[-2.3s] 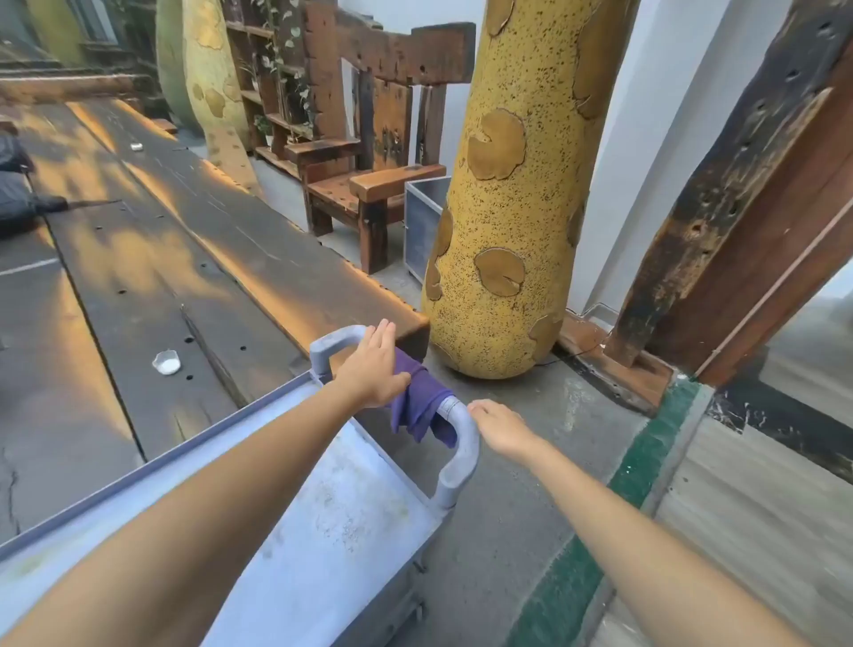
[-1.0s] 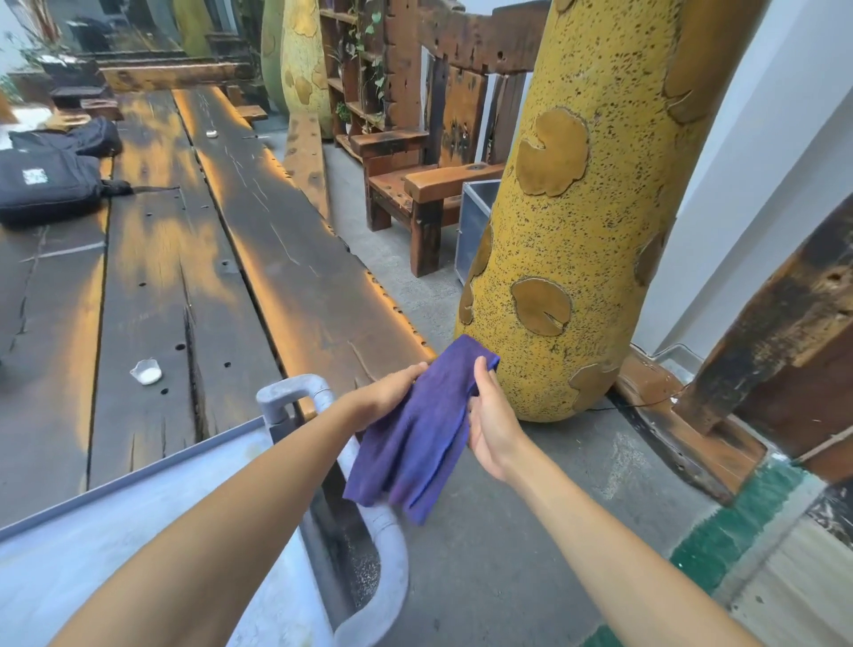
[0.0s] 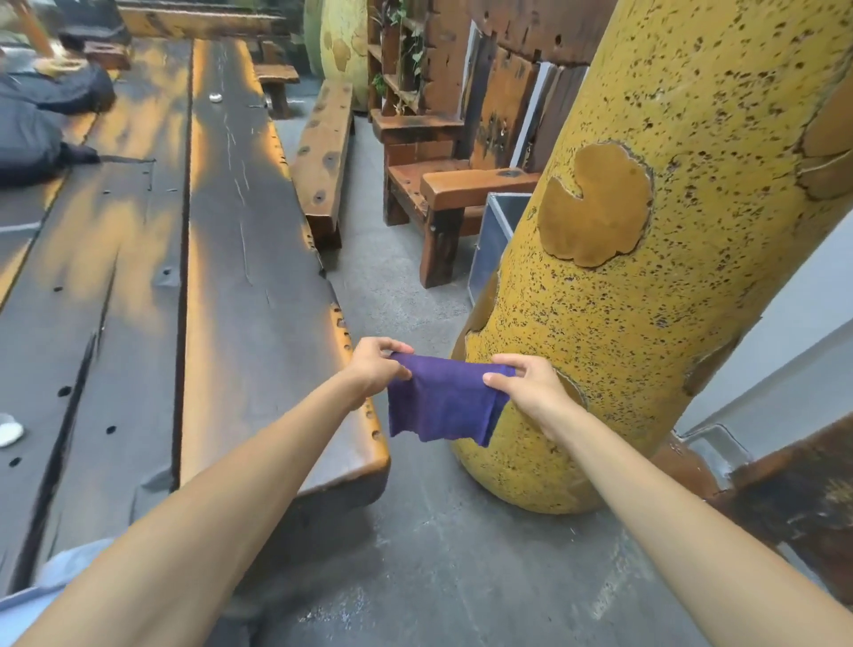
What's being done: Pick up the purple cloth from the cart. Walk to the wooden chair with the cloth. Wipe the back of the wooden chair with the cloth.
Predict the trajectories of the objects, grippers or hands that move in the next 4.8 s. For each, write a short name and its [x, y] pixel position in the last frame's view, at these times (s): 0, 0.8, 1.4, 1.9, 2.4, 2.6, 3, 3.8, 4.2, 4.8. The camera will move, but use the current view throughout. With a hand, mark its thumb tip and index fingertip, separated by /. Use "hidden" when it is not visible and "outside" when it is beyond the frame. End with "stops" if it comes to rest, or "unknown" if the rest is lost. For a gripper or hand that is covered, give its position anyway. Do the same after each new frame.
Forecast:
purple cloth: [446, 398] [450, 206] [426, 161] [415, 139] [419, 100] [420, 87] [425, 62] outside outside outside
left hand: [409, 377]/[412, 357] [422, 189]/[421, 189] [408, 150]/[400, 152] [392, 123]/[396, 127] [400, 90]/[404, 94] [404, 75]/[408, 80] [411, 56]/[415, 59] outside outside outside
right hand: [484, 381]/[488, 362] [484, 187]/[479, 190] [454, 154]/[454, 159] [441, 128]/[436, 129] [442, 101]/[438, 101] [443, 85]/[439, 82] [443, 64]/[438, 61] outside outside outside

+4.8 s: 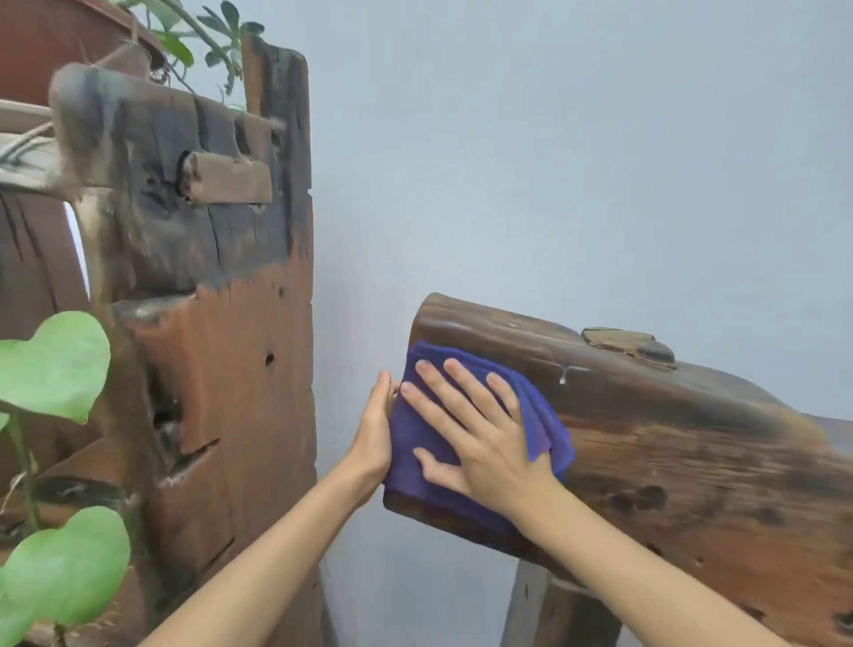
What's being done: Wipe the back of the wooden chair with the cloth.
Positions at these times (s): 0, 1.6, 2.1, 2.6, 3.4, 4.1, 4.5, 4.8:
purple cloth: [473, 434] [431, 345] [407, 390] [382, 435] [690, 397] [657, 386] [623, 390] [721, 414]
left hand: [387, 376]/[436, 385] [382, 383]/[431, 397] [316, 448]/[370, 459] [282, 441]/[332, 458] [456, 296]/[446, 292] [553, 297]/[509, 320] [538, 273]/[508, 312] [560, 276]/[509, 332]
right hand: [422, 437]/[410, 383] [389, 321]/[403, 333] unknown

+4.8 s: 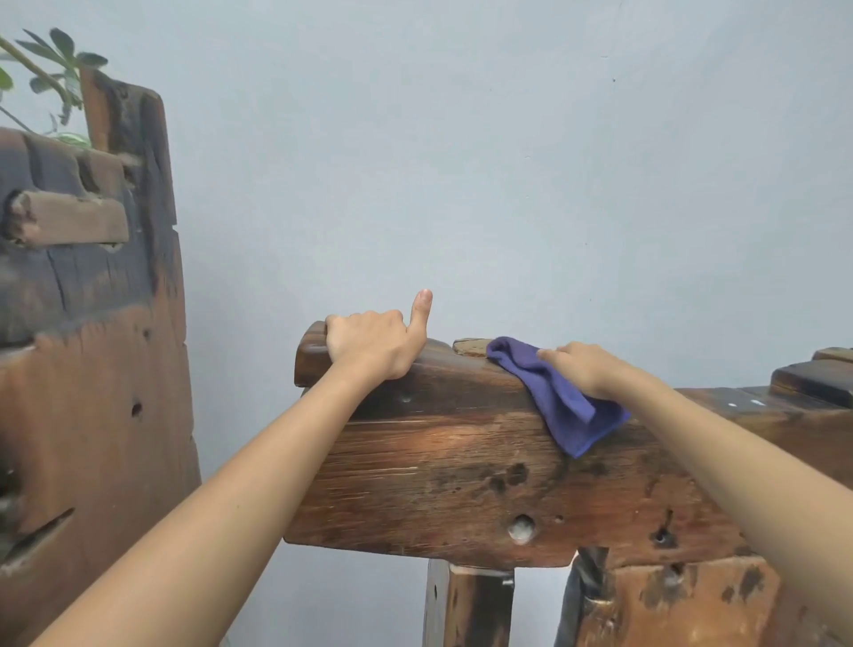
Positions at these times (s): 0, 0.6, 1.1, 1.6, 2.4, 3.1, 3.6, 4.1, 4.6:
purple cloth: [562, 398] [558, 425] [444, 442] [451, 480] [512, 492] [699, 484] [545, 514] [555, 394] [575, 412]
left hand: [427, 298]/[393, 351] [426, 302]/[391, 349] [427, 323]/[391, 340] [425, 334]/[392, 345] [513, 339]/[474, 342] [499, 335]/[476, 342] [498, 333]/[477, 341] [481, 332]/[472, 342] [483, 331]/[472, 340]
right hand: [548, 349]/[553, 372] [499, 445]/[493, 388] [408, 468]/[387, 423] [394, 489]/[415, 434] [460, 486]/[505, 447] [695, 461]/[733, 456] [531, 554]/[509, 507] [505, 330]/[509, 364] [532, 358]/[524, 353]

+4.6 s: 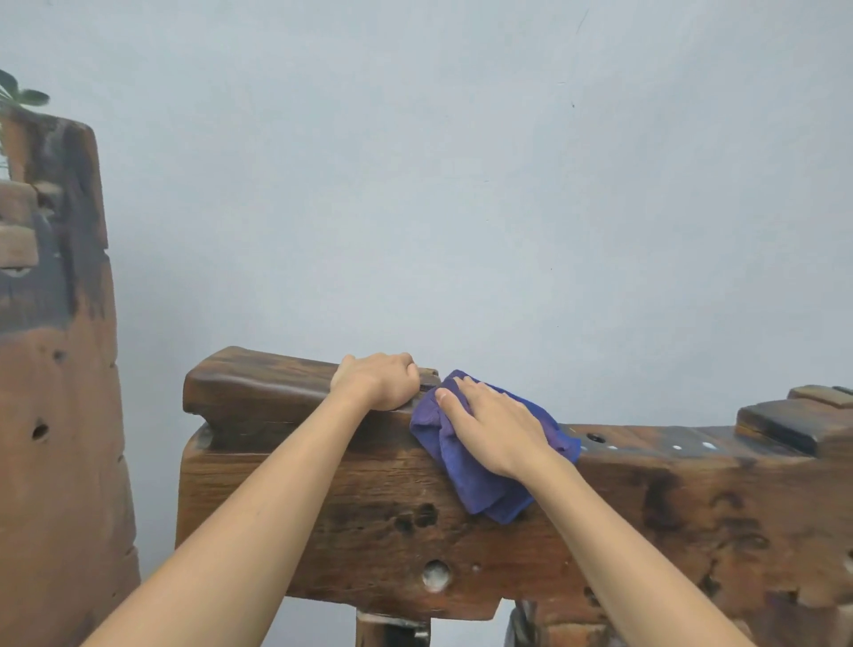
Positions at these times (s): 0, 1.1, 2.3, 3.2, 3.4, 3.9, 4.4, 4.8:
purple cloth: [490, 451] [533, 532] [702, 464] [743, 486] [719, 486] [642, 488] [713, 466] [596, 446]
left hand: [407, 360]/[405, 368] [408, 362]/[402, 369] [506, 388]/[472, 395] [505, 391]/[474, 401] [508, 395]/[486, 411] [514, 400]/[490, 408] [507, 389]/[477, 400] [509, 393]/[489, 398]
right hand: [442, 391]/[450, 384] [495, 547]/[506, 488] [658, 434]/[660, 439] [694, 413]/[696, 430] unknown

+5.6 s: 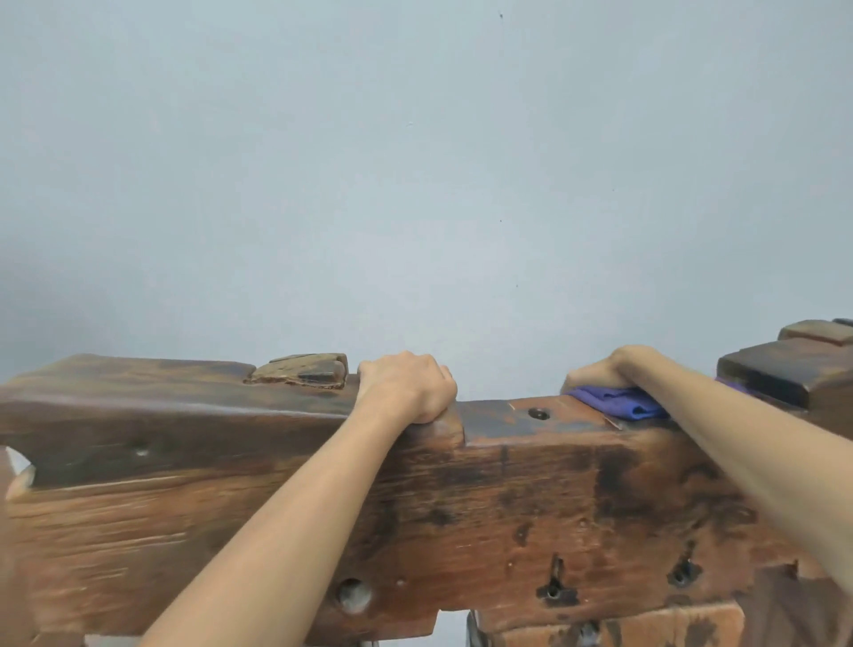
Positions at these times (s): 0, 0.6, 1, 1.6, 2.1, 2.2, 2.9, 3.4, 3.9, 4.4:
purple cloth: [624, 400] [491, 405] [408, 407] [112, 370] [224, 364] [231, 371] [419, 406] [520, 423] [659, 362] [661, 431]
left hand: [437, 365]/[422, 383] [155, 331]/[147, 356] [146, 325]/[126, 371] [4, 289]/[74, 335] [60, 318]/[77, 364] [68, 338]/[81, 375] [375, 354]/[366, 379] [399, 366]/[374, 385] [397, 373]/[378, 388] [394, 373]/[375, 387]
right hand: [568, 400]/[581, 411] [424, 364]/[424, 393] [363, 336]/[377, 380] [21, 333]/[26, 367] [164, 357]/[199, 375] [167, 348]/[213, 381] [404, 379]/[416, 359] [553, 355]/[547, 353] [681, 278]/[659, 256] [629, 388]/[613, 389]

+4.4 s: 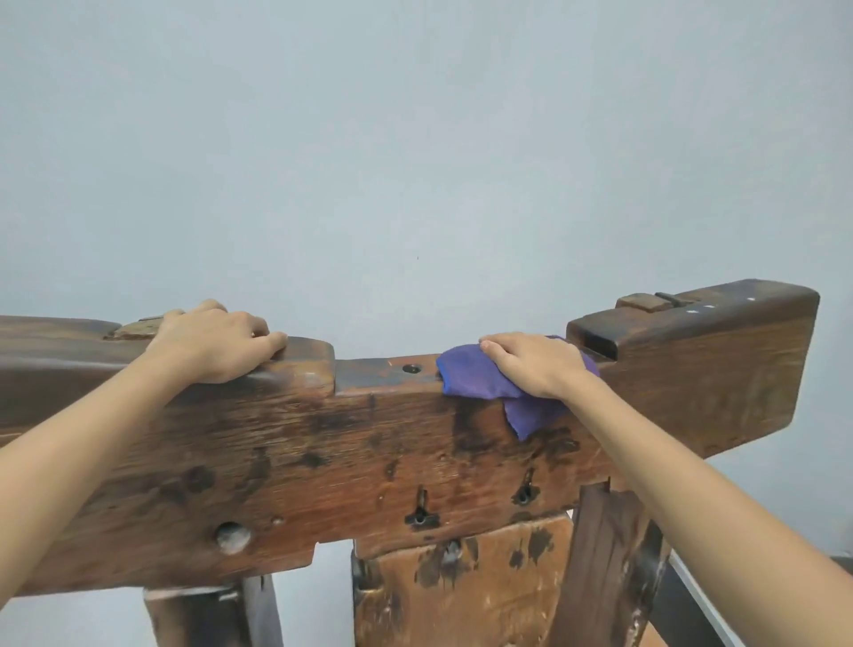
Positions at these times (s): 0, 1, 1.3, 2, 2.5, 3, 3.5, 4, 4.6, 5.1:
purple cloth: [513, 380] [507, 390] [399, 405] [434, 403] [558, 412] [662, 334] [775, 299] [774, 321] [665, 318] [647, 338]
left hand: [276, 331]/[260, 345] [264, 315]/[248, 332] [265, 317]/[255, 329] [376, 367]/[351, 380] [562, 300]/[549, 349] [548, 300]/[508, 347] [544, 312]/[502, 339] [538, 332]/[505, 346] [539, 333]/[511, 345] [528, 339]/[516, 354]
right hand: [488, 344]/[482, 347] [480, 343]/[485, 353] [358, 357]/[359, 369] [387, 401]/[386, 361] [552, 415]/[528, 390] [672, 322]/[646, 297] [773, 272]/[757, 287] [790, 285]/[767, 294] [611, 308]/[578, 300] [617, 304]/[591, 311]

